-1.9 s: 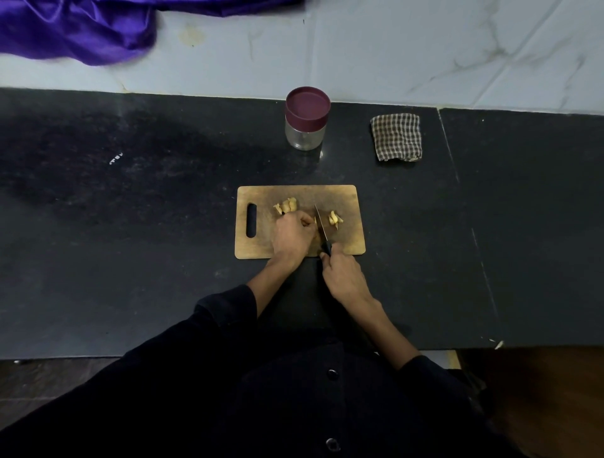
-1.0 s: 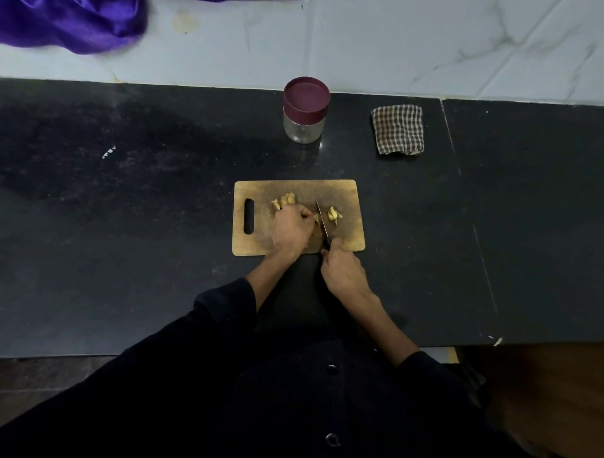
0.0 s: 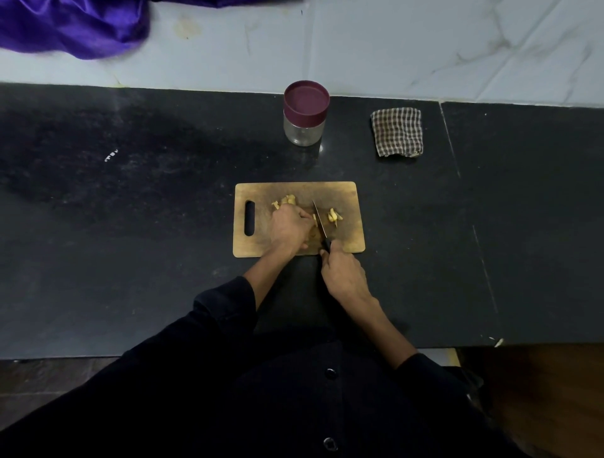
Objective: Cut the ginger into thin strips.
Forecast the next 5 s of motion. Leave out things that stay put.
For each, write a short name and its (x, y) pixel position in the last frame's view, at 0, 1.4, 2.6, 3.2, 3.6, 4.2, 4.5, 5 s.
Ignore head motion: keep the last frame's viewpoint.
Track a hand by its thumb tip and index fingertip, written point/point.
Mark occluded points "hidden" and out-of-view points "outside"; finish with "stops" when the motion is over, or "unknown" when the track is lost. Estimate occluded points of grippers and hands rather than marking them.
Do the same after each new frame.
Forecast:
black-handled knife: (322, 229) (323, 235) (332, 239) (323, 242) (329, 237) (329, 238) (330, 238) (337, 237)
ginger slice: (277, 204) (277, 204) (277, 204) (277, 204) (277, 204) (278, 210) (278, 212) (303, 220)
left hand: (312, 218)/(314, 219) (311, 220)/(311, 218) (310, 220)/(313, 220) (301, 222)/(304, 220) (299, 223)/(298, 217) (279, 214)/(276, 203) (279, 212)/(277, 211) (305, 220)/(306, 210)

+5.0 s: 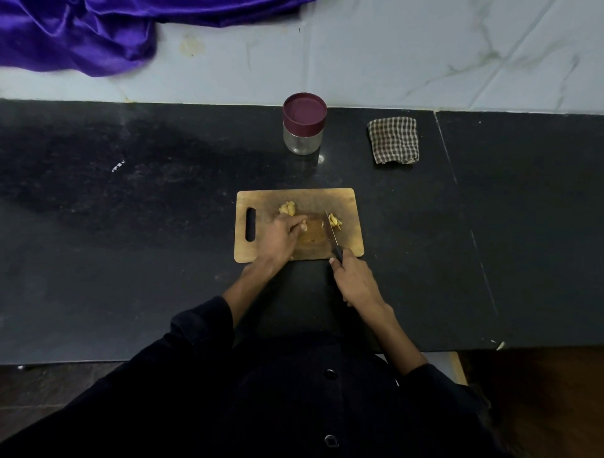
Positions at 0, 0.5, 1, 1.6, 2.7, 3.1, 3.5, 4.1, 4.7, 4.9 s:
black-handled knife: (336, 242) (329, 244) (330, 242) (323, 240) (323, 240) (322, 239) (320, 234) (333, 244) (321, 241) (320, 237)

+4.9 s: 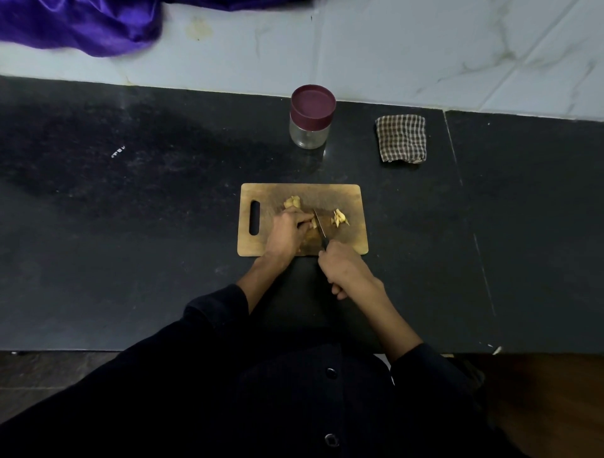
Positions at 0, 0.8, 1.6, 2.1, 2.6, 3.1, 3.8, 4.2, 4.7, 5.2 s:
black-handled knife: (323, 234) (334, 241) (322, 233) (331, 247) (323, 240) (321, 236) (324, 249) (331, 247) (324, 246) (334, 244)
left hand: (307, 224)/(313, 214) (308, 224)/(312, 213) (307, 224)/(312, 216) (309, 223)/(313, 217) (308, 223)/(311, 216) (308, 224)/(311, 217) (309, 225)/(311, 217) (309, 226)/(311, 218) (306, 227)/(305, 224) (307, 227)/(306, 224)
right hand: (324, 252)/(329, 260) (329, 255)/(333, 259) (323, 249)/(327, 259) (327, 262)/(333, 265) (320, 253)/(323, 259) (319, 251)/(325, 258) (322, 266)/(328, 269) (326, 264)/(328, 266) (323, 261)/(328, 268) (329, 259)/(332, 262)

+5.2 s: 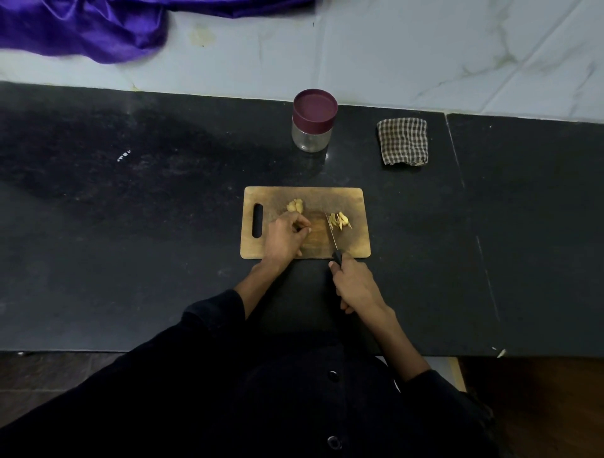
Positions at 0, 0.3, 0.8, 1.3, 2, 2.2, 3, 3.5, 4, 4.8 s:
black-handled knife: (336, 246) (328, 232) (330, 226) (329, 227) (329, 227) (329, 227) (331, 228) (333, 238) (329, 242) (329, 244)
ginger slice: (299, 206) (299, 206) (299, 206) (299, 206) (300, 208) (300, 209) (317, 227) stops
left hand: (309, 229)/(308, 226) (304, 227)/(300, 216) (295, 212)/(291, 204) (290, 211)/(285, 208) (299, 213)/(295, 203) (299, 214)/(296, 199) (314, 221)/(315, 218) (313, 230)/(314, 219) stops
right hand: (331, 261)/(334, 264) (326, 245)/(330, 248) (326, 241)/(330, 245) (326, 241)/(330, 245) (325, 241)/(330, 246) (326, 242)/(330, 246) (326, 241)/(330, 245) (331, 251)/(332, 255) (327, 254)/(331, 258) (327, 259)/(333, 261)

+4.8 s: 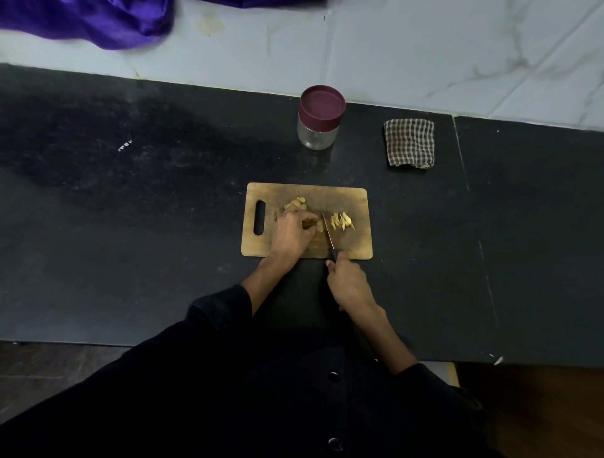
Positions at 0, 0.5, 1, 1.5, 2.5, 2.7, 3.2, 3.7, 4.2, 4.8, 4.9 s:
left hand: (315, 227)/(316, 216) (315, 228)/(317, 215) (315, 227)/(317, 215) (313, 227)/(317, 215) (304, 229)/(316, 216) (304, 229)/(317, 217) (305, 231)/(317, 217) (304, 233)/(316, 222) (302, 230)/(313, 216) (309, 232)/(318, 223) (310, 233)/(318, 222)

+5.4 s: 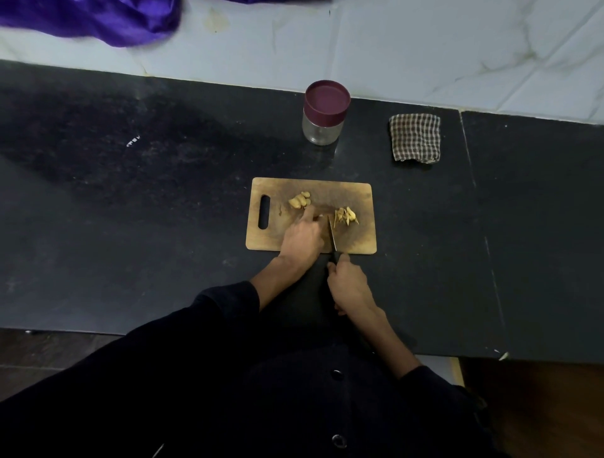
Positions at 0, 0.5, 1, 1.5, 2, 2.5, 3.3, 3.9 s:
black-handled knife: (334, 246) (326, 246) (337, 242) (339, 242) (330, 231) (331, 222) (333, 219) (331, 234)
ginger slice: (294, 202) (294, 202) (294, 202) (294, 202) (294, 202) (296, 203) (314, 218) (317, 220)
left hand: (313, 228)/(321, 218) (305, 228)/(313, 216) (308, 226)/(314, 217) (303, 223)/(311, 209) (291, 209)/(288, 199) (296, 206)/(290, 199) (311, 214)/(314, 209) (313, 225)/(313, 210)
right hand: (329, 263)/(335, 267) (326, 261)/(331, 263) (336, 260)/(340, 261) (337, 258)/(346, 249) (331, 248)/(331, 247) (331, 233)/(327, 237) (333, 231)/(329, 236) (328, 246)/(329, 249)

